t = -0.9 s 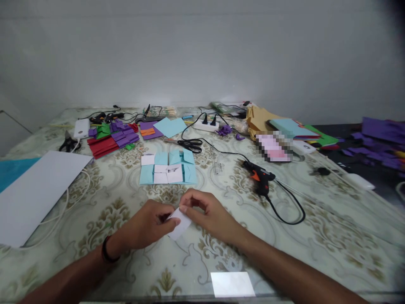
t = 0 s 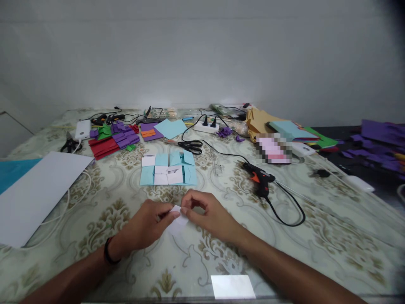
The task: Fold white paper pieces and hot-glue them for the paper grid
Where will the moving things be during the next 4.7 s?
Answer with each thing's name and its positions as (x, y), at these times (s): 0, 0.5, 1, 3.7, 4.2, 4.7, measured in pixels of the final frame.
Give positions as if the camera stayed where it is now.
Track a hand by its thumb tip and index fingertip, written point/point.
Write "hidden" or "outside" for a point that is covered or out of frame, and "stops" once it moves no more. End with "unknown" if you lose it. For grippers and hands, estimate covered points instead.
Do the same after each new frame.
left hand: (177, 212)/(161, 223) (176, 210)/(177, 219) (172, 205)/(171, 217) (172, 212)/(172, 223) (174, 207)/(175, 215) (173, 208)/(177, 212)
right hand: (180, 210)/(184, 212) (186, 215)/(184, 214) (187, 213)/(186, 212) (283, 145)/(290, 142) (172, 206)/(174, 210) (182, 208)/(181, 212)

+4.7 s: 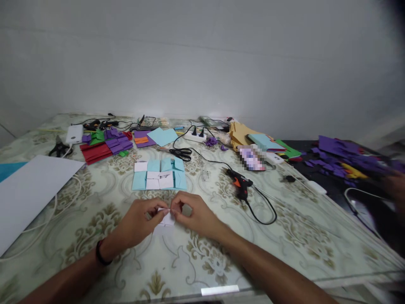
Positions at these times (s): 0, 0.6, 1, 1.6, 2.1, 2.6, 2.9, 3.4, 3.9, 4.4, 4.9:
left hand: (165, 210)/(168, 214) (165, 217)/(167, 223) (165, 217)/(167, 223) (165, 216)/(167, 221) (164, 210)/(168, 214) (165, 217)/(168, 222) (164, 218)/(167, 222) (165, 218)/(167, 221) (168, 214)/(168, 222) (164, 209)/(163, 218) (169, 212)/(168, 218)
right hand: (173, 210)/(172, 214) (246, 152)/(251, 148) (241, 152)/(250, 149) (245, 146)/(246, 145) (170, 212)/(170, 215) (175, 223)/(175, 222) (177, 224)/(176, 223) (177, 223)/(176, 222) (177, 219)/(177, 218) (184, 216)/(182, 214) (173, 210)/(176, 214)

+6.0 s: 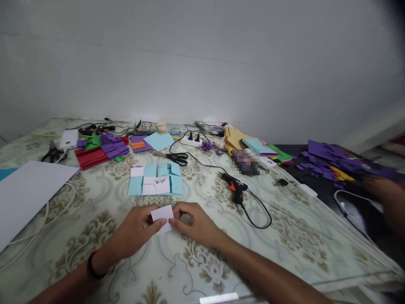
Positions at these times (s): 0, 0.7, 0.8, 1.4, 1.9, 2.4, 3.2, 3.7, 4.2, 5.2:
small folded white paper piece: (163, 220) (163, 219) (166, 216) (164, 215) (164, 215) (164, 219) (165, 223) (166, 226) (159, 225) (167, 237)
left hand: (164, 217)/(159, 226) (163, 215)/(158, 224) (164, 217)/(158, 225) (165, 216)/(164, 219) (165, 214)/(166, 218) (164, 217)/(162, 222) (166, 217)/(165, 225) (167, 221)/(167, 227) (159, 215)/(158, 224) (167, 226)/(153, 237)
right hand: (170, 220)/(176, 223) (171, 216)/(178, 223) (171, 216)/(178, 224) (169, 211)/(173, 216) (168, 214)/(177, 220) (170, 215)/(167, 206) (171, 212)/(172, 214) (171, 221)/(172, 221) (177, 220)/(177, 219) (169, 224)/(171, 224)

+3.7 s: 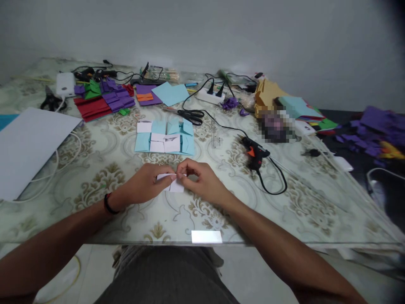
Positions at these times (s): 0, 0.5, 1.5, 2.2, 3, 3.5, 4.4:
small folded white paper piece: (173, 182) (166, 180) (174, 191) (173, 188) (170, 188) (166, 181) (172, 184)
left hand: (174, 176)/(173, 183) (166, 170)/(165, 179) (174, 182)/(160, 190) (173, 179)/(161, 187) (171, 175)/(167, 186) (163, 167)/(161, 178) (168, 171)/(166, 181)
right hand: (179, 177)/(179, 177) (185, 177)/(185, 175) (176, 179)/(178, 180) (180, 179)/(180, 178) (183, 182)/(181, 180) (186, 177)/(185, 176) (259, 118)/(259, 117)

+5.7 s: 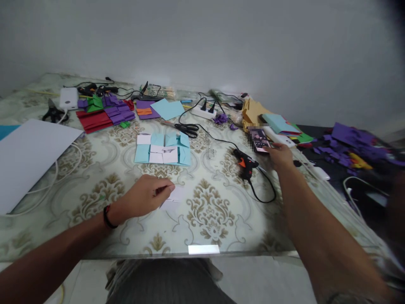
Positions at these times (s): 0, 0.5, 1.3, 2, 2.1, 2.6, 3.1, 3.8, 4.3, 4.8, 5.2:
small folded white paper piece: (173, 198) (171, 199) (171, 192) (168, 187) (165, 182) (173, 182) (172, 179) (178, 172) (177, 174) (174, 168) (174, 169)
left hand: (172, 186)/(168, 196) (172, 187)/(166, 197) (168, 180)/(165, 191) (164, 173)/(161, 185) (161, 169)/(159, 181) (174, 183)/(171, 187) (172, 179)/(174, 183) (170, 169)/(172, 177) (167, 178)/(175, 168) (169, 176)/(171, 162) (168, 174)/(170, 164)

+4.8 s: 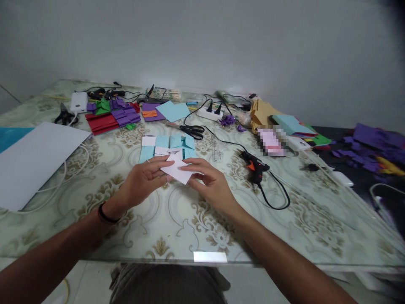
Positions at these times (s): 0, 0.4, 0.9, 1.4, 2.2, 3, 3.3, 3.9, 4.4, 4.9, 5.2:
small folded white paper piece: (178, 170) (178, 170) (178, 170) (179, 169) (180, 171) (178, 180) (176, 183) (176, 184) (176, 184) (175, 193) (173, 194)
left hand: (173, 178)/(176, 163) (172, 176)/(174, 166) (171, 174)/(172, 172) (169, 175)/(170, 170) (168, 173)/(170, 170) (172, 184)/(170, 181) (178, 197)/(182, 172) (175, 189)/(177, 189) (174, 188)/(176, 189) (174, 192)/(190, 189) (175, 191)/(189, 189)
right hand: (186, 179)/(180, 170) (185, 180)/(181, 173) (188, 176)/(185, 172) (191, 172)/(191, 174) (190, 172)/(188, 173) (190, 182)/(189, 182) (188, 183)/(189, 186) (187, 185)/(187, 187) (189, 186)/(189, 186) (187, 185)/(186, 188) (187, 186)/(186, 189)

